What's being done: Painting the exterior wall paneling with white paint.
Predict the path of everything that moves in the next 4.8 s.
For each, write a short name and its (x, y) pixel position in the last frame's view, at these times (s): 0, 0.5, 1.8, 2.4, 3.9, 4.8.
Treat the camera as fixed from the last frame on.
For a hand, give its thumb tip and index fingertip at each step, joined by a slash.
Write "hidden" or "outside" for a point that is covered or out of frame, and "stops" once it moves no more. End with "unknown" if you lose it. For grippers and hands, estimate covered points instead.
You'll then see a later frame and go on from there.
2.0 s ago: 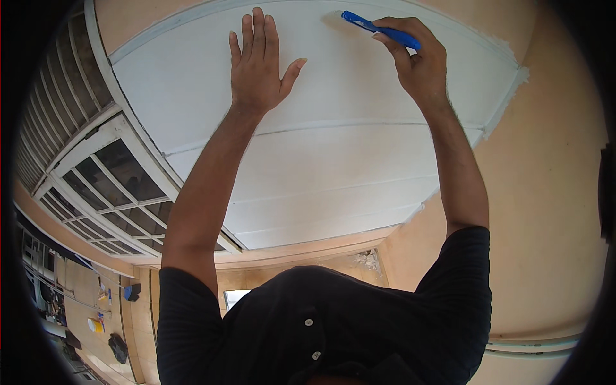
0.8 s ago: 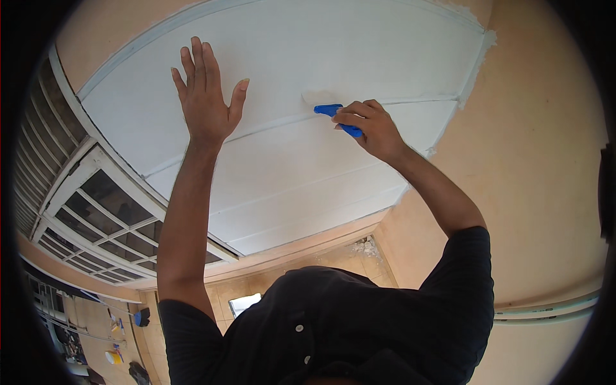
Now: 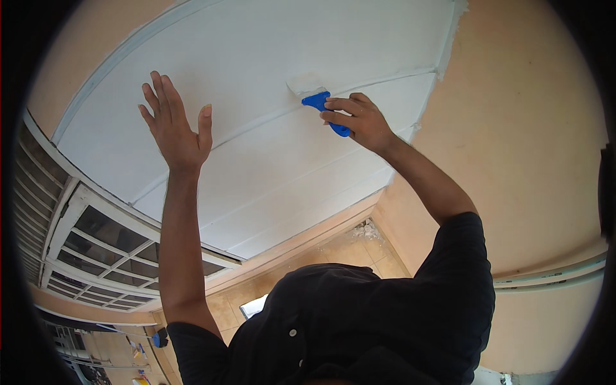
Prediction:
blue-handled paintbrush: (320, 102) hidden (279, 145) (254, 101) (224, 43) (177, 101)
left hand: (207, 104)/(162, 77) (222, 97)/(179, 66) (198, 108)/(155, 83) (182, 114)/(137, 93) (149, 125)/(108, 108) (135, 143)/(102, 125)
right hand: (336, 117)/(324, 110) outside (287, 157)/(280, 154) (269, 119)/(255, 119) (200, 33)/(187, 23) (197, 112)/(181, 122)

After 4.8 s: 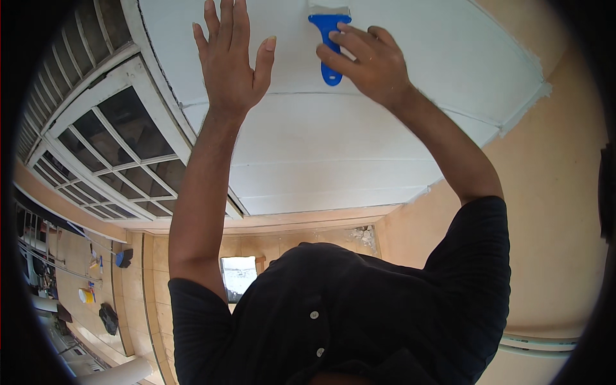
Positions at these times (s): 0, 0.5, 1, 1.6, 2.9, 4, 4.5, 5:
blue-handled paintbrush: (330, 29) (349, 24) (337, 111) (398, 19) (450, 63) (399, 184) (325, 216) (303, 234)
left hand: (265, 37)/outside (265, 42)/(233, 1) (259, 51)/(231, 11) (298, 48)/(274, 4) (352, 61)/(346, 19) (313, 138)/(297, 102) (232, 204)/(200, 190) (266, 223)/(228, 213)
right hand: (340, 51)/(324, 50) outside (341, 130)/(335, 130) (398, 44)/(393, 33) (456, 71)/(458, 61) (411, 190)/(412, 187) (343, 213)/(337, 218) (318, 231)/(311, 236)

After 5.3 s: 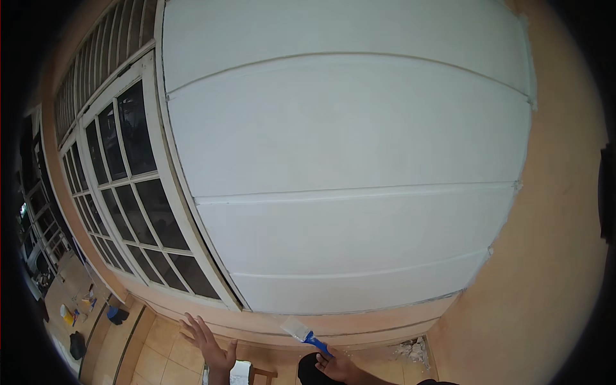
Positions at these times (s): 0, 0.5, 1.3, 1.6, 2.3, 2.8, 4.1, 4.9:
blue-handled paintbrush: (310, 338) (310, 352) (297, 367) (304, 366) (404, 16) outside (399, 37) (196, 357)
left hand: (235, 339)/(197, 317) outside/(197, 379) outside unknown
right hand: (330, 345)/(322, 346) (319, 366)/(315, 366) (313, 375)/(309, 379) (323, 374)/(320, 381) (421, 42)/(421, 34) outside (415, 44)/(417, 43) (212, 359)/(213, 356)

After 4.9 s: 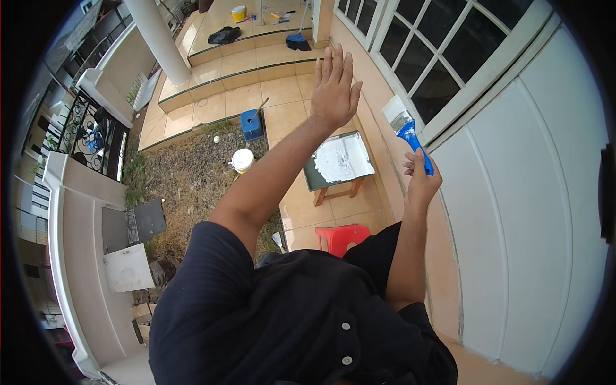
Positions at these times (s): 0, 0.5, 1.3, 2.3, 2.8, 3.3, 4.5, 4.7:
blue-handled paintbrush: (408, 133) (356, 93) (419, 136) (363, 157) (364, 155) (379, 164) (485, 242) (492, 270)
left hand: (362, 85)/(351, 54) (248, 59)/(222, 38) (308, 115)/(300, 93) unknown
right hand: (421, 150)/(416, 148) (383, 98)/(376, 95) (434, 139)/(428, 138) (363, 153)/(366, 155) (367, 149)/(369, 153) (386, 174)/(379, 172) (476, 271)/(472, 261) (481, 297)/(479, 287)

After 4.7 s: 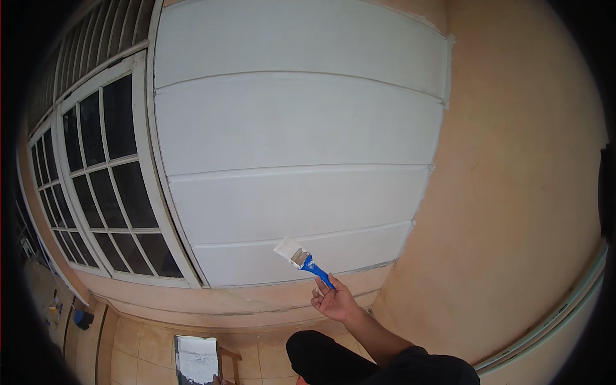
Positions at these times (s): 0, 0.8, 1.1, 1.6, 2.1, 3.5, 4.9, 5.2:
blue-handled paintbrush: (307, 264) (335, 264) (317, 266) (311, 282) (327, 280) (330, 277) (358, 278) (369, 278)
dark green paint tray: (196, 362) (196, 362) (196, 362) (196, 362) (196, 362) (253, 365) (255, 357) (255, 357)
left hand: (229, 383)/(217, 376) (258, 363)/(252, 357) (249, 374)/(245, 370) (245, 384)/(244, 382) (224, 369)/(217, 371) (289, 373)/(289, 367) outside (335, 374)/(327, 376)
right hand: (331, 274)/(321, 277) (358, 275)/(348, 276) (336, 275)/(324, 275) (325, 294)/(313, 291) (337, 287)/(326, 289) (343, 286)/(331, 287) (367, 291)/(357, 287) (381, 289)/(370, 285)

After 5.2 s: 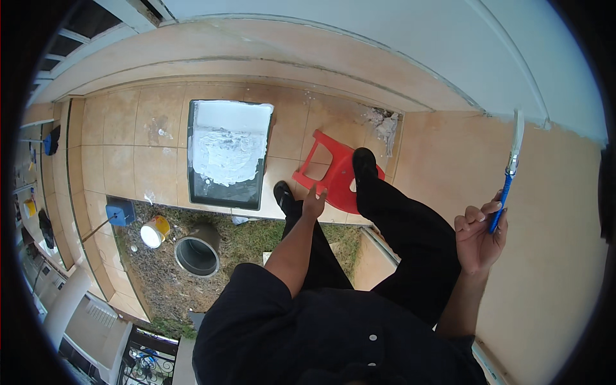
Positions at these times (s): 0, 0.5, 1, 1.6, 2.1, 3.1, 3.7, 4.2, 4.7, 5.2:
blue-handled paintbrush: (509, 175) (502, 190) (493, 172) (506, 185) (502, 184) (517, 198) (518, 170) (536, 102) (507, 128) (403, 136)
red plastic stool: (336, 172) (349, 171) (350, 172) (354, 168) (358, 168) (367, 165) (362, 169) stops
left hand: (325, 191)/(313, 184) (344, 190)/(334, 184) (342, 201)/(330, 182) (353, 194)/(345, 175) (346, 196)/(340, 179) (348, 195)/(343, 177) (328, 172)/(311, 156) (322, 120)/(305, 102) (298, 142)/(279, 110) unknown
right hand: (506, 213)/(503, 189) (505, 223)/(499, 208) (494, 197)/(488, 181) (501, 215)/(496, 198) (502, 209)/(496, 191) (512, 221)/(510, 204) (517, 201)/(514, 184) (533, 118)/(527, 107) (499, 153)/(491, 137) (447, 151)/(427, 150)

